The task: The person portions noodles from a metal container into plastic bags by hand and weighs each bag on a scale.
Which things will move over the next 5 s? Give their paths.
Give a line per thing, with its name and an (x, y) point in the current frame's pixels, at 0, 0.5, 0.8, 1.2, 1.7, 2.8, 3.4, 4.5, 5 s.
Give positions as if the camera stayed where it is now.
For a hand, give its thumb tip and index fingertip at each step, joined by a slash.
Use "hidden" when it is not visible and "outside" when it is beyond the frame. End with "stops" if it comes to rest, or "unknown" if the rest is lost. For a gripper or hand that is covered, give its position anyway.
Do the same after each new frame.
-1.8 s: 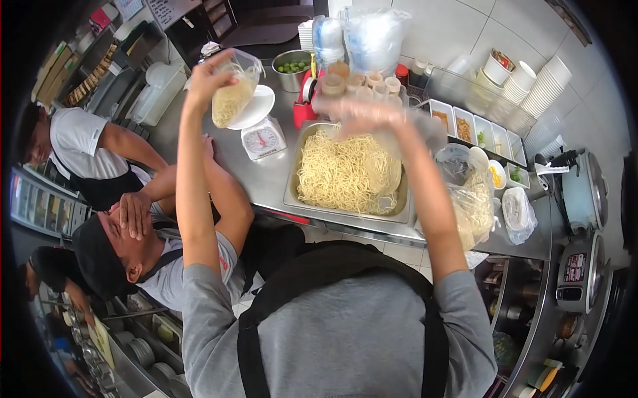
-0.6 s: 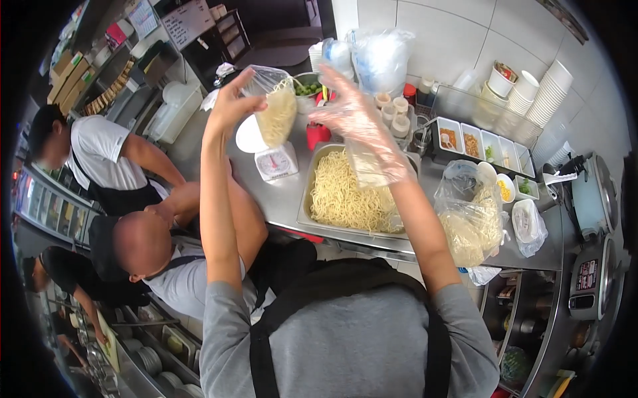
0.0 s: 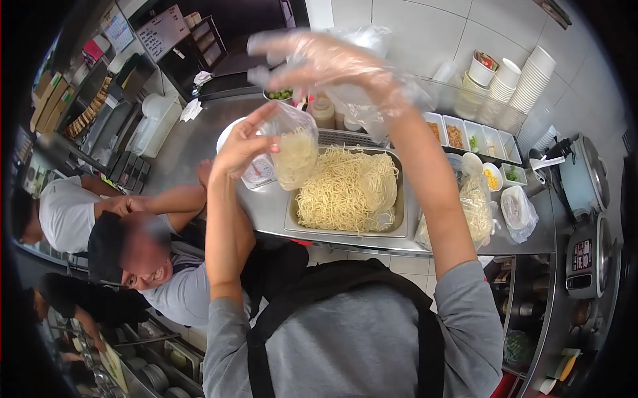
clear plastic bag of noodles: (294, 148) (226, 128) (229, 141) (222, 150) (240, 141) (268, 109) (275, 109) stops
left hand: (274, 141)/(275, 105) (230, 113)/(227, 92) (258, 122)/(257, 99) (276, 130)/(276, 112) (247, 116)/(245, 98) (279, 89)/(260, 89) (308, 31)/(286, 21) (298, 22)/(296, 23) outside
right hand: (272, 85)/(264, 53) (354, 105)/(348, 87) (358, 118)/(352, 104) (349, 133)/(343, 119) (342, 163)/(342, 153) (350, 190)/(347, 183) (383, 171)/(379, 165) (369, 174)/(361, 165) (435, 183)/(439, 161)

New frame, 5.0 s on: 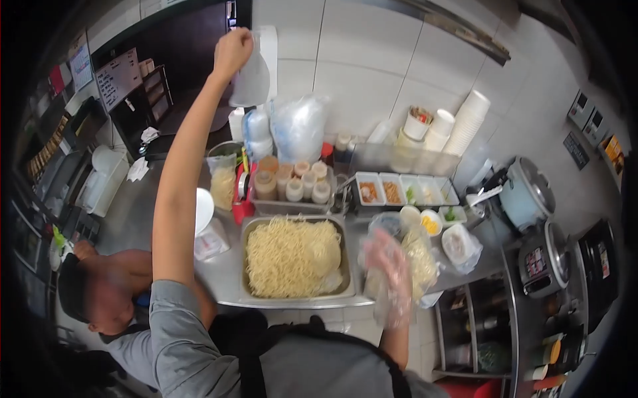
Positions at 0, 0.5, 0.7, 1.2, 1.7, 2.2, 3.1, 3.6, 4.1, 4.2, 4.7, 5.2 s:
clear plastic bag: (251, 78) (229, 178) (235, 204) (240, 225) (246, 239) (201, 265) (198, 285) (201, 284) (195, 292) stops
large handful of yellow noodles: hidden hidden hidden hidden hidden hidden hidden (276, 266) (271, 243) (271, 245) (279, 239) (280, 253)
left hand: (248, 39)/(248, 38) (224, 152)/(223, 139) (231, 207)/(222, 189) (220, 205)/(211, 203) (239, 255)/(242, 250) (192, 289)/(174, 268) (189, 302)/(170, 280) (193, 302)/(173, 279) (188, 311)/(166, 291) (187, 312)/(166, 291) (192, 311)/(171, 290) (188, 313)/(166, 292)
right hand: (376, 254)/(378, 232) (253, 202)/(256, 170) (245, 215)/(240, 188) (257, 245)/(256, 226) (252, 231)/(254, 223) (296, 280)/(265, 257) (276, 248)/(268, 242) (288, 276)/(279, 272) (293, 243)/(278, 228) (291, 243)/(280, 228) (279, 225)/(277, 221) (289, 259)/(276, 250)

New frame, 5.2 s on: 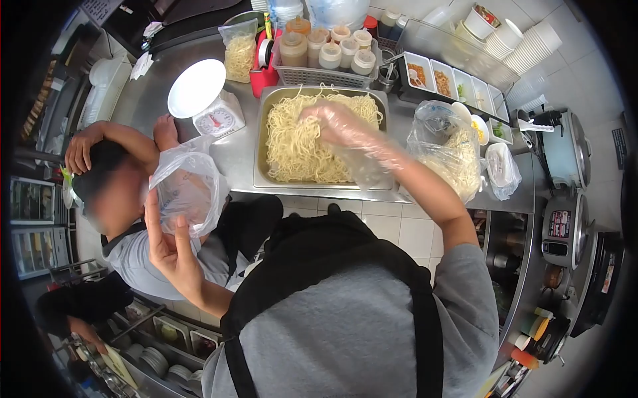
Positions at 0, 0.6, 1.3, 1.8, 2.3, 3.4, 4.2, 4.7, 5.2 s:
clear plastic bag: (189, 186) (189, 195) (194, 190) (193, 193) (193, 191) (197, 197) (203, 193) (200, 194) (205, 195)
large handful of yellow noodles: (308, 125) (300, 71) (302, 120) (306, 116) (294, 113) (305, 100) (306, 125) (308, 127) (323, 55)
left hand: (179, 215)/(151, 192) (178, 222)/(150, 199) (185, 216)/(156, 194) (182, 219)/(156, 197) (183, 219)/(155, 196) (187, 222)/(159, 197) (191, 219)/(164, 195) stops
right hand: (320, 135)/(303, 122) (303, 52)/(277, 34) (286, 106)/(309, 100) (317, 87)/(320, 85) (291, 94)/(292, 95) (306, 66)/(292, 59) (319, 124)/(297, 111) (322, 126)/(307, 109) (340, 39)/(330, 12)

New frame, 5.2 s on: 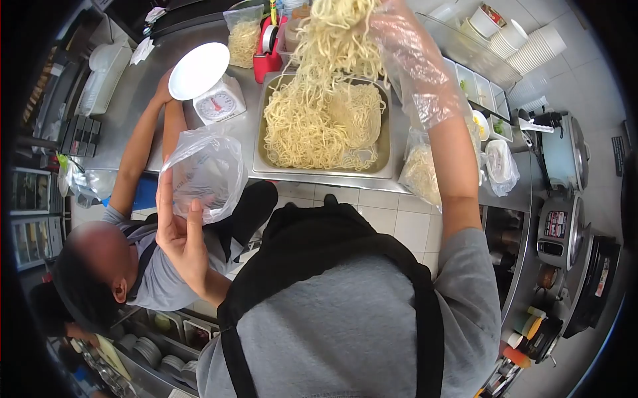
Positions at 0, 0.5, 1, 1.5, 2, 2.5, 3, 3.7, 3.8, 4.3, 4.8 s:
clear plastic bag: (206, 175) (202, 183) (206, 169) (214, 161) (207, 169) (207, 167) (210, 159) (207, 165) (208, 165) (208, 170) (218, 159)
large handful of yellow noodles: (335, 38) (308, 108) (314, 130) (319, 108) (312, 100) (316, 93) (316, 93) (309, 91) (305, 105) (312, 90) hidden
left hand: (194, 200)/(166, 172) (190, 206)/(163, 180) (194, 194)/(170, 166) (200, 186)/(176, 156) (195, 193)/(170, 166) (197, 192)/(170, 163) (197, 185)/(173, 155) (196, 191)/(171, 163) (196, 190)/(172, 162) (196, 195)/(170, 165) (206, 182)/(182, 148)
right hand: (354, 23)/outside (314, 106)/(302, 97) (331, 151)/(324, 147) (324, 101)/(338, 110) (314, 99)/(317, 95) (326, 87)/(324, 78) (309, 98)/(313, 92) (309, 94)/(304, 75) (308, 111)/(298, 94) (313, 85)/(305, 72) unknown

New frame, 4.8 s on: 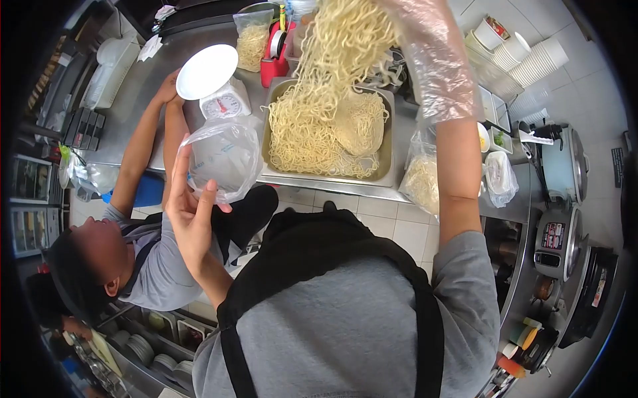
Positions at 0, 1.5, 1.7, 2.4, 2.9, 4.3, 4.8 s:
clear plastic bag: (224, 159) (331, 77) (337, 68) (340, 94) (341, 99) (321, 94) (318, 96)
large handful of yellow noodles: hidden hidden hidden (341, 71) (331, 80) (322, 100) (318, 103)
left hand: (212, 181)/(189, 146) (312, 66)/(301, 43) (314, 45)/(300, 26) (325, 79)/(332, 33) (324, 95)/(336, 43) (316, 84)/(316, 44) (306, 89)/(305, 53)

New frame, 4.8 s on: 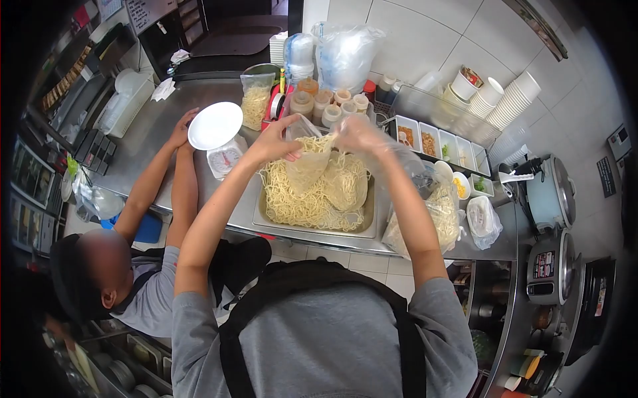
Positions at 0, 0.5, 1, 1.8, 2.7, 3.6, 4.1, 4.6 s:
clear plastic bag: (308, 157) (308, 157) (311, 160) (205, 108) (209, 120) (254, 143) hidden hidden
large handful of yellow noodles: (308, 163) (307, 166) (309, 169) (199, 119) (200, 124) (251, 157) hidden hidden
left hand: (298, 151)/(298, 119) (302, 148)/(304, 114) (299, 156)/(308, 123) (208, 90)/(214, 70) (231, 112)/(229, 94) (241, 132)/(242, 101) unknown
right hand: (335, 142)/(341, 138) (312, 126)/(308, 122) (334, 144)/(333, 133) (362, 127)/(362, 121) (307, 194)/(310, 186) (363, 3)/outside unknown

